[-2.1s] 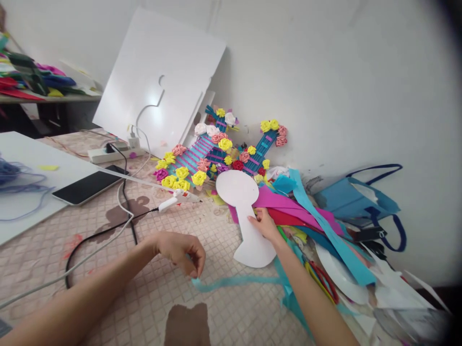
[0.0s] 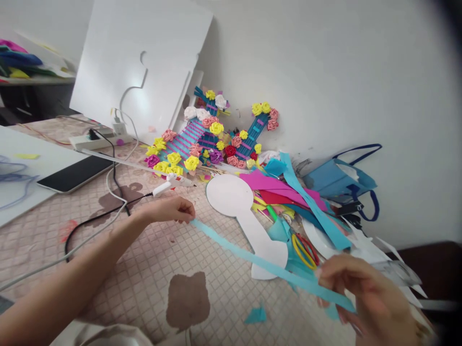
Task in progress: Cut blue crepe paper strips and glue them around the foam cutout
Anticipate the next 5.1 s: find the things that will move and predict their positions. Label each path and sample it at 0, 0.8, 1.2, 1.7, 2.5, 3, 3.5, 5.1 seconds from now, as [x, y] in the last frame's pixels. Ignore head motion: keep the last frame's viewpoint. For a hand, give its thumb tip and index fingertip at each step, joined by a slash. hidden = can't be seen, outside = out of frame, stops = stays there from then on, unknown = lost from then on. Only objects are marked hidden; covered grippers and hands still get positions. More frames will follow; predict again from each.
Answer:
white foam cutout: [243, 215] [274, 193] [253, 212] [230, 224] [272, 236] [260, 203] [244, 202] [248, 191]
narrow blue crepe paper strip: [267, 266] [211, 259] [212, 260] stops
yellow and red handled scissors: [301, 246] [301, 246] [301, 246] [301, 246] [301, 246] [301, 246] [301, 246] [320, 241]
left hand: [194, 221]/[190, 222] [181, 212]/[182, 217] [211, 198]/[211, 190] [237, 208]/[237, 209] [175, 197]/[175, 193] [177, 208]/[174, 206] [230, 222]/[229, 217] [225, 220]/[223, 215]
right hand: [347, 289]/[307, 265] [280, 205]/[282, 206] [248, 226]/[248, 228] [247, 258]/[227, 244] [332, 263]/[329, 252] [270, 242]/[274, 227] [253, 239]/[249, 232] [317, 247]/[322, 248]

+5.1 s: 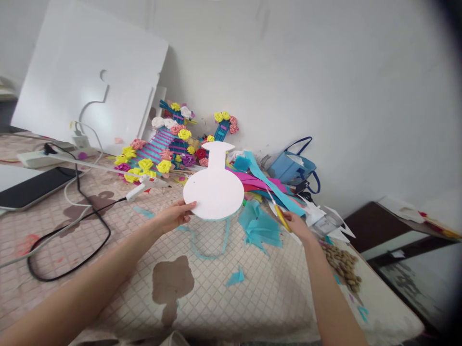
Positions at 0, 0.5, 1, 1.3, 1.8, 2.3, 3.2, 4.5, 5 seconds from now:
white foam cutout: [215, 179] [220, 181] [229, 183] [233, 184] [229, 185] [234, 184] [232, 185] [217, 194] [218, 198]
yellow and red handled scissors: [278, 210] [255, 197] [266, 201] [272, 204] [270, 205] [274, 204] [273, 205] [263, 209] [266, 207]
left hand: [199, 205]/[197, 203] [201, 207]/[201, 207] [188, 211]/[182, 218] [192, 199]/[190, 204] [215, 228]/[213, 233] [194, 250]/[192, 256] [202, 220]/[202, 223] [200, 210]/[202, 206] [200, 211]/[202, 211]
right hand: [277, 216]/[281, 216] [244, 203]/[250, 205] unknown

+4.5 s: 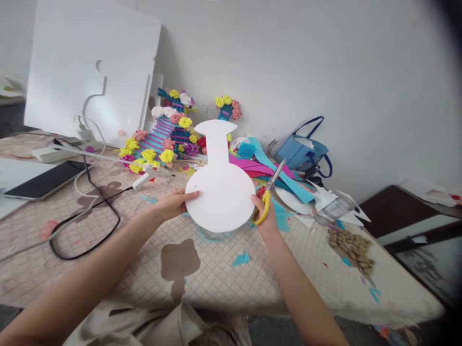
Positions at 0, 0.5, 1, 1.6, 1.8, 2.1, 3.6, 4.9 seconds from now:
white foam cutout: [219, 179] [220, 183] [220, 169] [241, 159] [245, 161] [252, 161] [247, 159] [184, 192]
yellow and red handled scissors: [268, 192] [270, 190] [273, 191] [286, 192] [287, 192] [291, 193] [285, 196] [273, 191]
left hand: [202, 195]/[205, 192] [203, 196]/[205, 196] [209, 187]/[212, 187] [208, 204]/[208, 218] [176, 193]/[180, 206] [116, 183]/[127, 198] unknown
right hand: [251, 196]/[256, 198] [255, 193]/[257, 192] [258, 194]/[261, 188] [268, 192]/[272, 192] [270, 192]/[275, 193] [273, 191]/[279, 195] [266, 193]/[271, 195] [264, 194]/[256, 195]

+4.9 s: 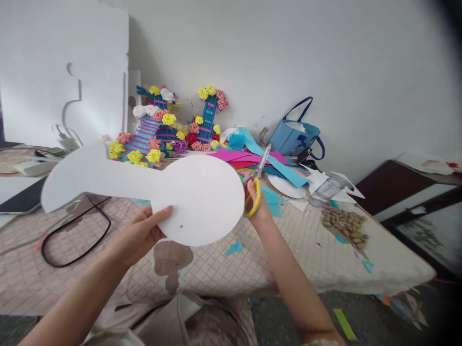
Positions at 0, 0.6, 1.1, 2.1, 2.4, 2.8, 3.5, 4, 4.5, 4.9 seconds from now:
white foam cutout: [165, 190] [177, 163] [198, 159] [207, 165] [197, 182] [200, 196] [153, 245] [131, 265] [126, 260] [126, 256]
yellow and red handled scissors: [257, 180] [273, 197] [288, 202] [266, 214] [284, 213] [287, 205] [256, 229] [233, 241] [220, 240] [218, 242]
left hand: [175, 210]/[179, 205] [181, 179]/[186, 172] [203, 177]/[207, 171] [216, 182]/[217, 173] [211, 198]/[210, 187] [178, 262]/[190, 238] [118, 248]/[142, 219] [119, 255]/[135, 235] [112, 252]/[129, 230] [113, 250]/[132, 228]
right hand: [248, 183]/[242, 185] [264, 197]/[252, 197] [263, 198]/[263, 200] [252, 218]/[254, 209] [258, 211]/[257, 205] [262, 204]/[264, 206] [226, 231]/[228, 228] [217, 249]/[218, 235] [207, 254]/[214, 240] [205, 256]/[213, 239]

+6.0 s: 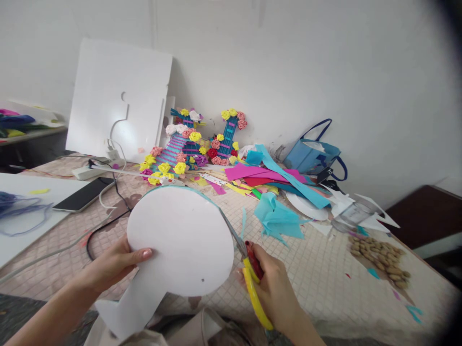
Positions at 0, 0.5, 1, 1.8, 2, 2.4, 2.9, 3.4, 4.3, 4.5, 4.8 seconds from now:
white foam cutout: [162, 259] [165, 259] [167, 257] [168, 254] [168, 255] [163, 259] [161, 268] [160, 277] [161, 280] [162, 281] [164, 283]
yellow and red handled scissors: [246, 260] [250, 256] [257, 252] [265, 253] [266, 256] [263, 263] [259, 275] stops
right hand: [235, 272]/[245, 265] [239, 273]/[247, 260] [248, 266]/[254, 259] [256, 270]/[259, 264] [259, 274]/[259, 269] [256, 281]/[263, 272] [259, 289]/[262, 286] [253, 299]/[257, 283] [258, 286]/[264, 287] [258, 296]/[261, 288] [258, 292]/[262, 286]

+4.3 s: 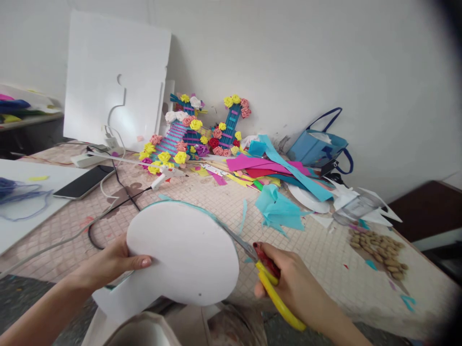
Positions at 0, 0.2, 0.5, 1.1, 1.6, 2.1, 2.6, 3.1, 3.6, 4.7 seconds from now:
white foam cutout: [161, 266] [162, 268] [164, 269] [165, 270] [166, 272] [168, 275] [169, 275] [172, 278] [173, 278] [175, 281]
yellow and red handled scissors: [258, 264] [259, 266] [259, 265] [258, 267] [261, 266] [264, 267] [268, 267] [269, 266] [271, 269] [274, 269]
left hand: [154, 260]/[167, 242] [154, 262]/[168, 241] [155, 263]/[166, 241] [155, 263]/[165, 239] [155, 267]/[166, 242] [156, 271]/[171, 235] [158, 271]/[171, 244] [161, 275]/[171, 253] [162, 276]/[174, 256] [162, 279]/[178, 249]
right hand: [257, 275]/[263, 276] [257, 284]/[261, 277] [257, 281]/[261, 275] [259, 283]/[258, 282] [263, 281]/[265, 277] [265, 282]/[265, 274] [269, 283]/[271, 273] [273, 283]/[269, 267] [267, 287]/[270, 270] [276, 285]/[275, 272]

